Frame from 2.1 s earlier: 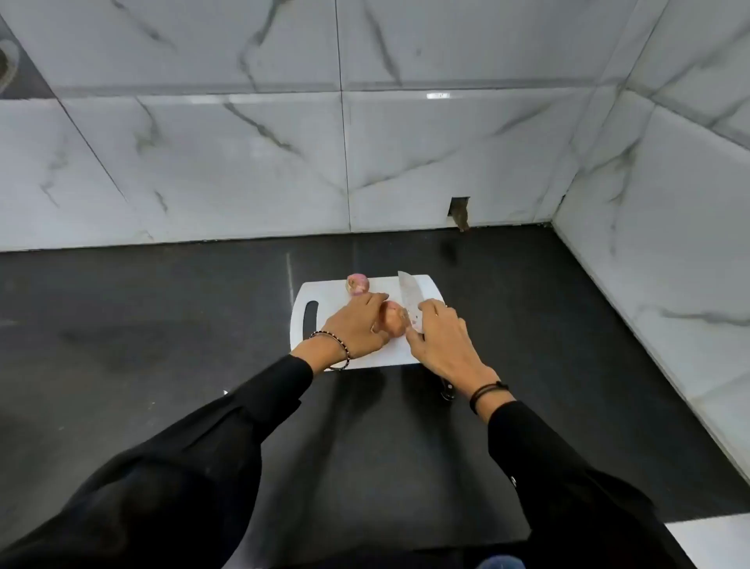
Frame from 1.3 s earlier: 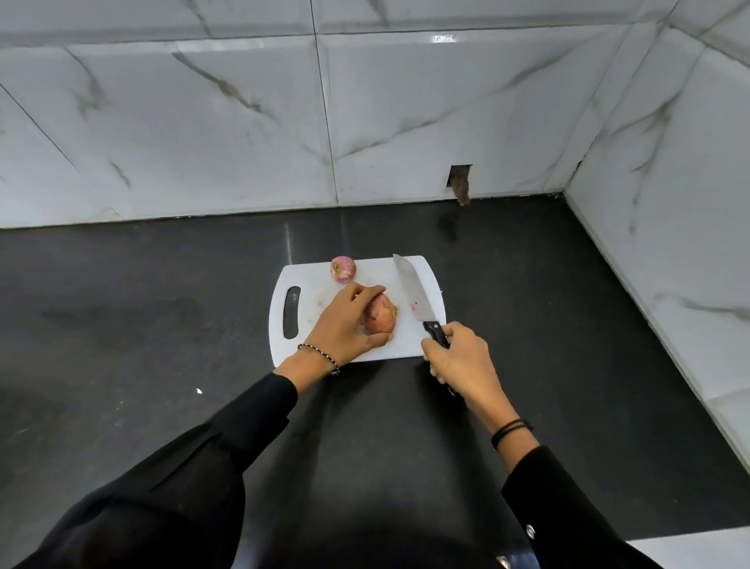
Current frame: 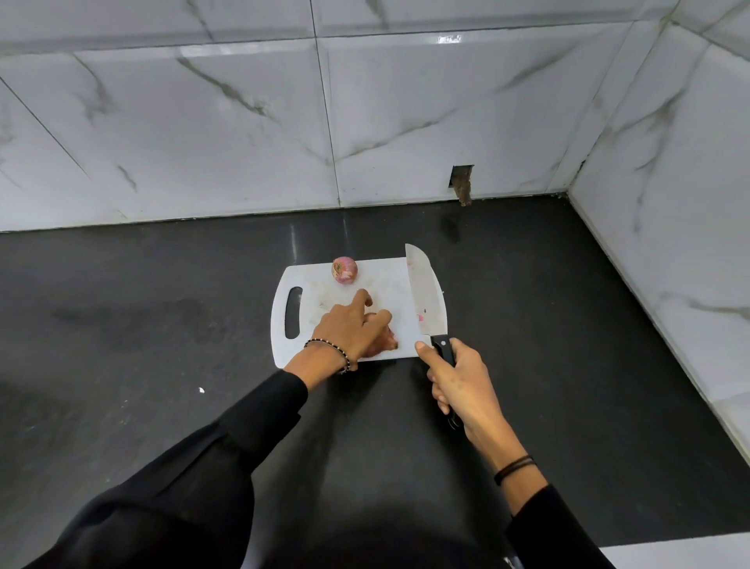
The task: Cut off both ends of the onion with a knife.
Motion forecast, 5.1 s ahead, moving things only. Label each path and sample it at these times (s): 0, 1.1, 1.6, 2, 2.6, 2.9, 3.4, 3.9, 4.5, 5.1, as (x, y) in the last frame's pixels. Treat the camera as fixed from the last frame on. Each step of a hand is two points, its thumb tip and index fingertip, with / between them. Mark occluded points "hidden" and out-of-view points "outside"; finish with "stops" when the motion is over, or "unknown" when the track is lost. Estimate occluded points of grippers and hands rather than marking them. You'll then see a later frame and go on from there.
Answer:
large orange-brown onion: (377, 337) (382, 327) (384, 309) (383, 312) (379, 314) (380, 313) stops
black-handled kitchen knife: (437, 331) (420, 334) (425, 326) (420, 330) (416, 337) (412, 334) (402, 331) (384, 301) (391, 302) (398, 306)
left hand: (385, 308)/(369, 306) (391, 346)/(390, 300) (388, 329)/(378, 287) (399, 331)/(391, 290) (395, 339)/(384, 295) (391, 335)/(385, 291) (391, 325)/(375, 289) (387, 323)/(377, 292) (390, 320)/(381, 292) (392, 325)/(384, 288)
right hand: (422, 339)/(426, 354) (420, 334)/(415, 358) (421, 340)/(425, 354) (413, 338)/(415, 346) (410, 350)/(411, 359) (406, 345)/(411, 358) (398, 349)/(404, 357) (389, 322)/(395, 323) (393, 326)/(399, 323) (397, 326)/(402, 335)

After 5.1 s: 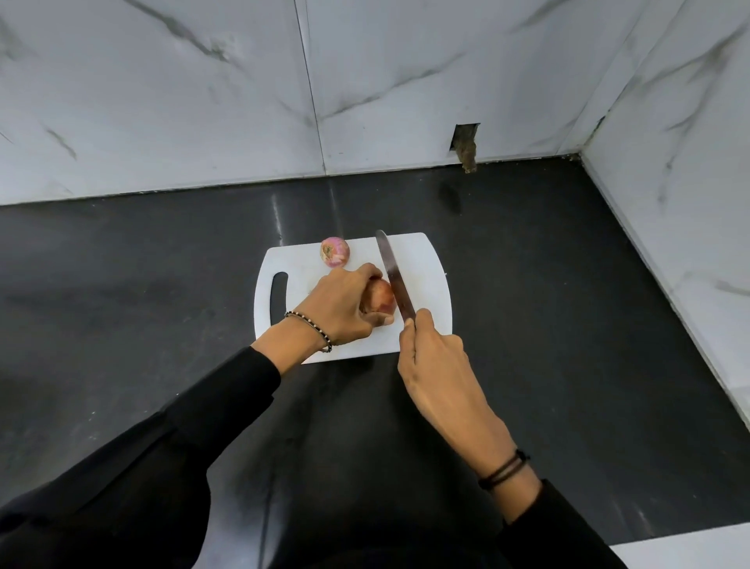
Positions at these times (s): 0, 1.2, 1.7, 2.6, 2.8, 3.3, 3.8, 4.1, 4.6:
large orange-brown onion: (377, 298) (379, 301) (375, 298) (385, 300) (385, 300) (382, 298) (365, 309) (353, 319) (368, 316)
black-handled kitchen knife: (408, 313) (419, 336) (399, 307) (404, 304) (416, 342) (404, 325) (404, 331) stops
left hand: (393, 318)/(383, 275) (392, 320)/(383, 274) (391, 316)/(377, 274) (393, 315)/(386, 278) (393, 316)/(390, 272) (393, 317)/(386, 275) (380, 331)/(367, 286) (364, 340)/(352, 296) (378, 327)/(362, 299)
right hand: (401, 323)/(405, 332) (412, 341)/(413, 352) (394, 322)/(398, 322) (402, 321)/(404, 322) (413, 355)/(412, 365) (400, 349)/(404, 344) (399, 350)/(402, 348) (402, 348)/(404, 357) (397, 354)/(404, 347)

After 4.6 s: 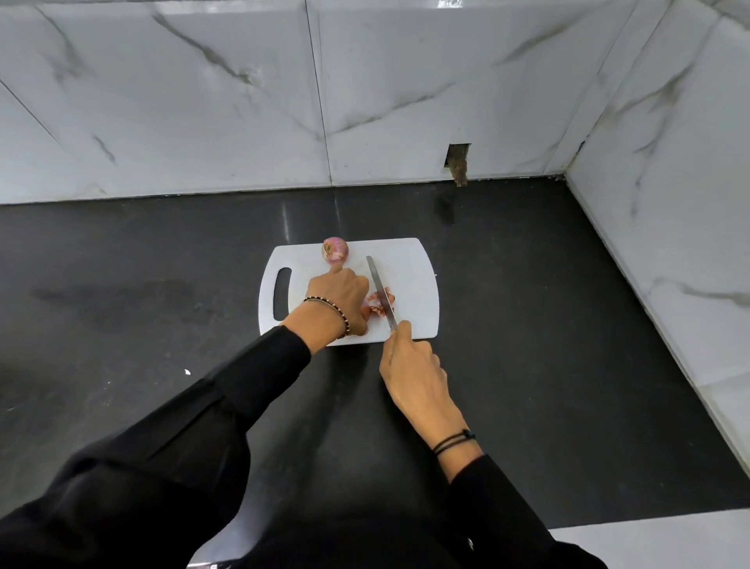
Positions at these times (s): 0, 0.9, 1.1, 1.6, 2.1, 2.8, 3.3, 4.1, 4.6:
large orange-brown onion: (362, 307) (367, 304) (371, 302) (372, 302) (373, 299) (372, 303) (377, 310) (382, 312) (386, 313)
black-handled kitchen knife: (393, 324) (421, 325) (426, 325) (415, 321) (418, 340) (418, 343) (439, 351) (409, 340) (414, 344)
onion tip with papery skin: (381, 300) (403, 303) (406, 303) (400, 297) (443, 296) (460, 316) stops
left hand: (370, 317)/(357, 292) (369, 305)/(371, 276) (382, 321)/(374, 275) (372, 322)/(380, 276) (384, 320)/(365, 278) (370, 320)/(371, 279) (391, 334)/(384, 291) (393, 340)/(385, 287) (400, 333)/(391, 282)
right hand: (386, 339)/(393, 335) (417, 330)/(420, 344) (421, 328)/(422, 344) (411, 326)/(409, 349) (413, 339)/(408, 359) (416, 348)/(414, 363) (436, 352)/(433, 366) (402, 349)/(404, 360) (409, 354)/(410, 372)

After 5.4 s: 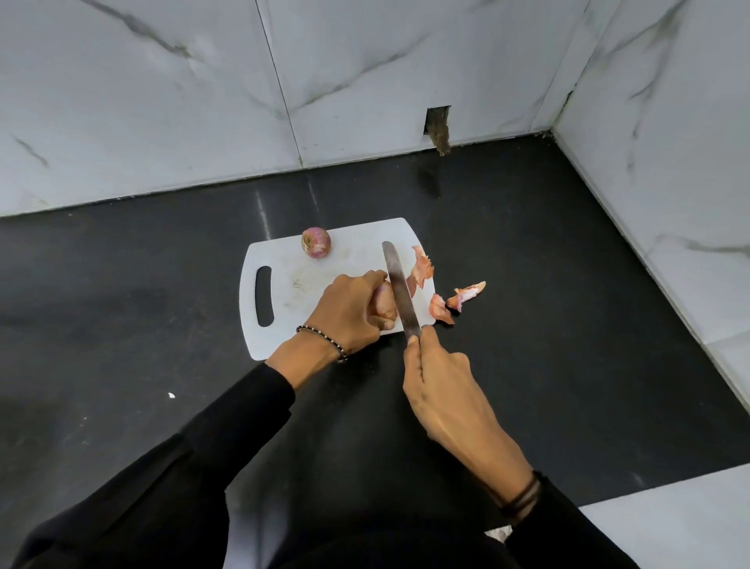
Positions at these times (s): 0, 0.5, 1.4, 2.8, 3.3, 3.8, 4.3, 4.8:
large orange-brown onion: (383, 302) (384, 298) (396, 307) (365, 307) (370, 316) (342, 317) (317, 313) (302, 306)
black-handled kitchen knife: (411, 327) (394, 288) (407, 304) (421, 335) (444, 347) (397, 345) (436, 365) (343, 365)
onion tip with papery skin: (457, 300) (457, 300) (457, 300) (457, 300) (462, 298) (479, 307) stops
pale onion end slice: hidden hidden (404, 296) (404, 296) (421, 318) (451, 312) stops
left hand: (388, 320)/(384, 284) (389, 308)/(388, 292) (402, 308)/(393, 291) (380, 333)/(368, 278) (387, 343)/(374, 302) (364, 339)/(343, 295) (342, 333)/(319, 290) (326, 325)/(302, 284)
right hand: (407, 336)/(404, 351) (398, 312)/(409, 297) (406, 340)/(407, 327) (418, 338)/(416, 348) (436, 345)/(436, 361) (389, 341)/(397, 349) (429, 355)/(429, 375) (346, 361)/(356, 360)

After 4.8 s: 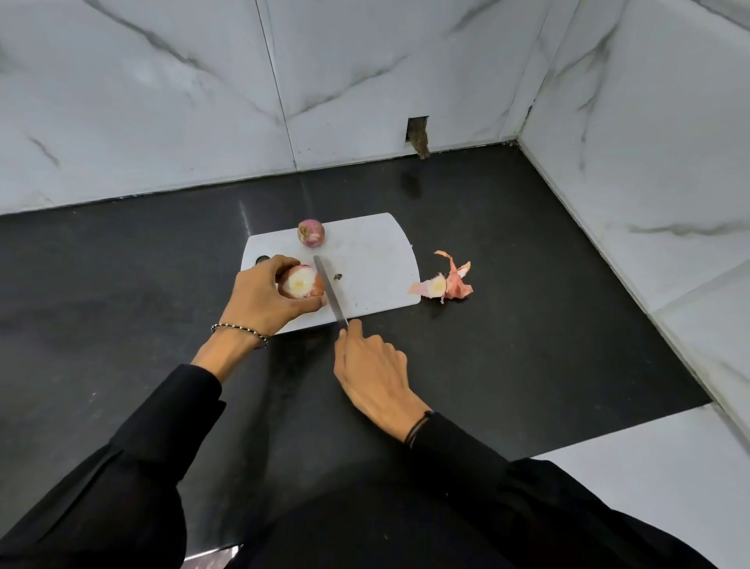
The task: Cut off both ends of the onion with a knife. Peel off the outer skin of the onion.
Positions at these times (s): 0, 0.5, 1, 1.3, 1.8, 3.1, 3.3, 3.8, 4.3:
large orange-brown onion: (301, 284) (346, 292) (352, 289) (361, 293) (372, 289) (360, 270) (359, 262) (356, 264) (353, 263)
black-handled kitchen knife: (342, 320) (460, 325) (444, 299) (449, 308) (433, 271) stops
onion tip with papery skin: (457, 283) (493, 275) (487, 272) stops
pale onion end slice: (432, 287) (475, 292) stops
left hand: (324, 299)/(301, 265) (365, 311)/(349, 275) (371, 306)/(354, 270) (379, 311)/(366, 271) (382, 308)/(366, 272) (355, 245)/(370, 271) (359, 238)/(370, 265) (354, 243)/(367, 271) (355, 242)/(362, 273)
right hand: (342, 330)/(350, 332) (454, 333)/(455, 350) (441, 305)/(447, 314) (441, 318)/(463, 317) (430, 289)/(442, 295) (359, 276)/(367, 265) (359, 268)/(367, 259) (352, 272)/(359, 262) (359, 279)/(358, 275)

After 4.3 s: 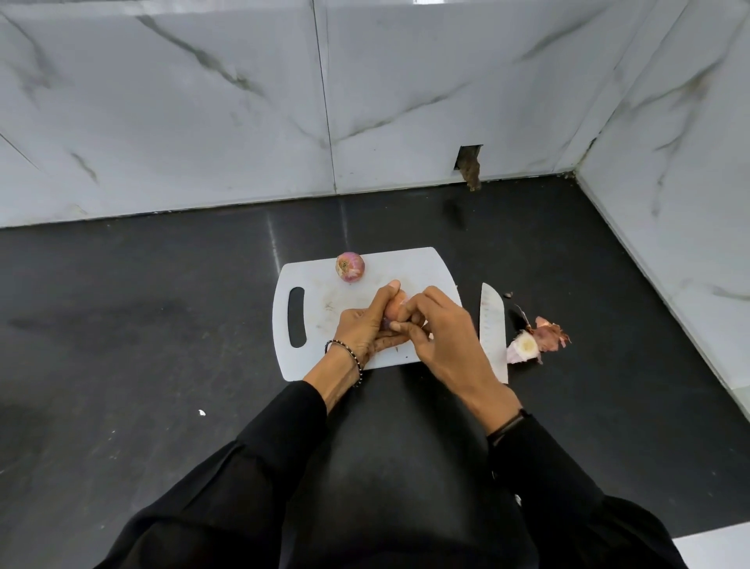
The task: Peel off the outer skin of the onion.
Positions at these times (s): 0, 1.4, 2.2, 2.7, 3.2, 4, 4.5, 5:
large orange-brown onion: (397, 309) (529, 349) (524, 344) (524, 345) (524, 352) (510, 340) (516, 342) (542, 349)
strip of onion skin: hidden hidden hidden hidden hidden (550, 360) (559, 371) (578, 382)
left hand: (401, 287)/(405, 319) (536, 318)/(519, 347) (530, 315)/(514, 350) (524, 315)/(519, 349) (535, 326)/(523, 358) (512, 311)/(510, 343) (520, 316)/(516, 329) (543, 320)/(533, 333)
right hand: (402, 327)/(402, 325) (526, 373)/(544, 344) (518, 364)/(535, 342) (523, 358)/(535, 337) (541, 362)/(532, 352) (554, 371)/(571, 372) (579, 364)/(589, 362) (539, 377)/(556, 357)

